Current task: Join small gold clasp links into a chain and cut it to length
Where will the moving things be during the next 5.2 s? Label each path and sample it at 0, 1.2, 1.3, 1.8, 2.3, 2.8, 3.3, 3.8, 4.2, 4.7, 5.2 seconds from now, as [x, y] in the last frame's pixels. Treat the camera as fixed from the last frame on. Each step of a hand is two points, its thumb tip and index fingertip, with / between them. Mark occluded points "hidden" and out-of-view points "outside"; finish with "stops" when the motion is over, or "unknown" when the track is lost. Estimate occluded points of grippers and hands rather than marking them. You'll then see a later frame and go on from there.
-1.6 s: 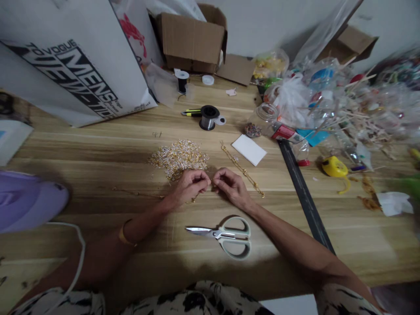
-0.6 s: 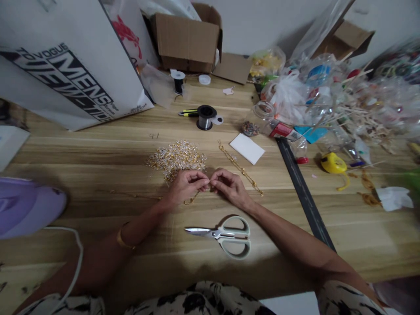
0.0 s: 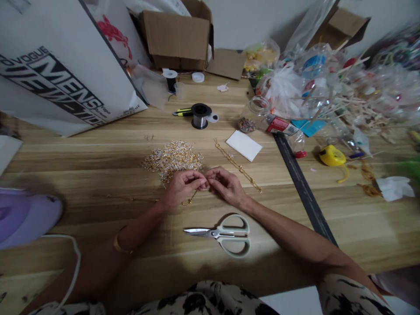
right hand: [210, 182]/[206, 177] [212, 184]/[208, 185] [212, 184]/[208, 186] [212, 187]/[207, 187] [212, 186]/[208, 187] [212, 184]/[210, 186] [210, 184]/[207, 182] [208, 185]/[206, 184] stops

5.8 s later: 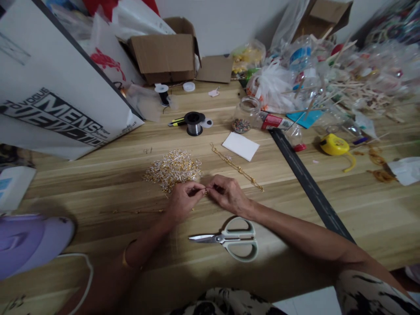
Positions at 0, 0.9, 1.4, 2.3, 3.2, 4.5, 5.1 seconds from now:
short gold link chain: [199, 198] [201, 192] [205, 191] [204, 193] [198, 196] stops
left hand: [205, 191]/[206, 191] [202, 190]/[203, 193] [205, 192]/[208, 193] [204, 189]/[205, 192] [203, 189]/[204, 192] [205, 191]/[205, 191] [199, 186]/[198, 189]

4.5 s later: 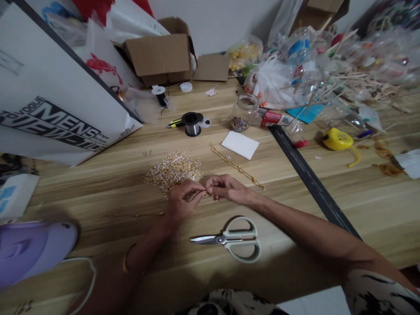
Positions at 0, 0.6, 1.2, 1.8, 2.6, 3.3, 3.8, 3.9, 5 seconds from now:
short gold link chain: [200, 198] [199, 196] [198, 198] [198, 199] [197, 199] [196, 204] [193, 206] stops

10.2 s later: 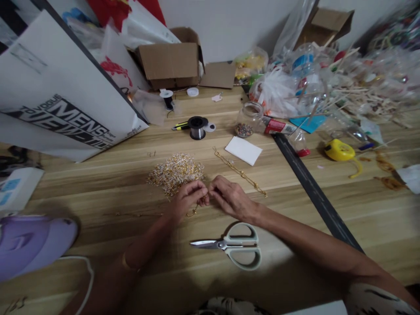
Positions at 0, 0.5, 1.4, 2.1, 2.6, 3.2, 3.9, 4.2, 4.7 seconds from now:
left hand: [209, 191]/[206, 197] [210, 192]/[207, 200] [204, 192]/[202, 194] [207, 195]/[206, 198] [206, 199]/[206, 202] [207, 194]/[207, 196] [209, 195]/[206, 199] [211, 199]/[210, 200] [210, 196]/[210, 198]
right hand: [213, 193]/[211, 196] [212, 192]/[212, 196] [217, 185]/[216, 179] [210, 191]/[211, 194] [210, 194]/[213, 196] [211, 198]/[207, 198] [214, 191]/[214, 194] stops

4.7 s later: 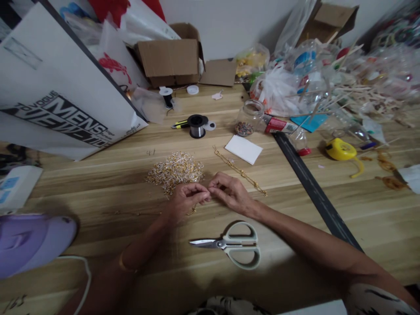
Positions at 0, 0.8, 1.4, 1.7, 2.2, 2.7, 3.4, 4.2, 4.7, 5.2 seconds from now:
short gold link chain: [196, 206] [195, 207] [194, 207] [194, 207] [194, 207] [194, 208] [195, 200] [197, 196] [201, 207] [199, 207]

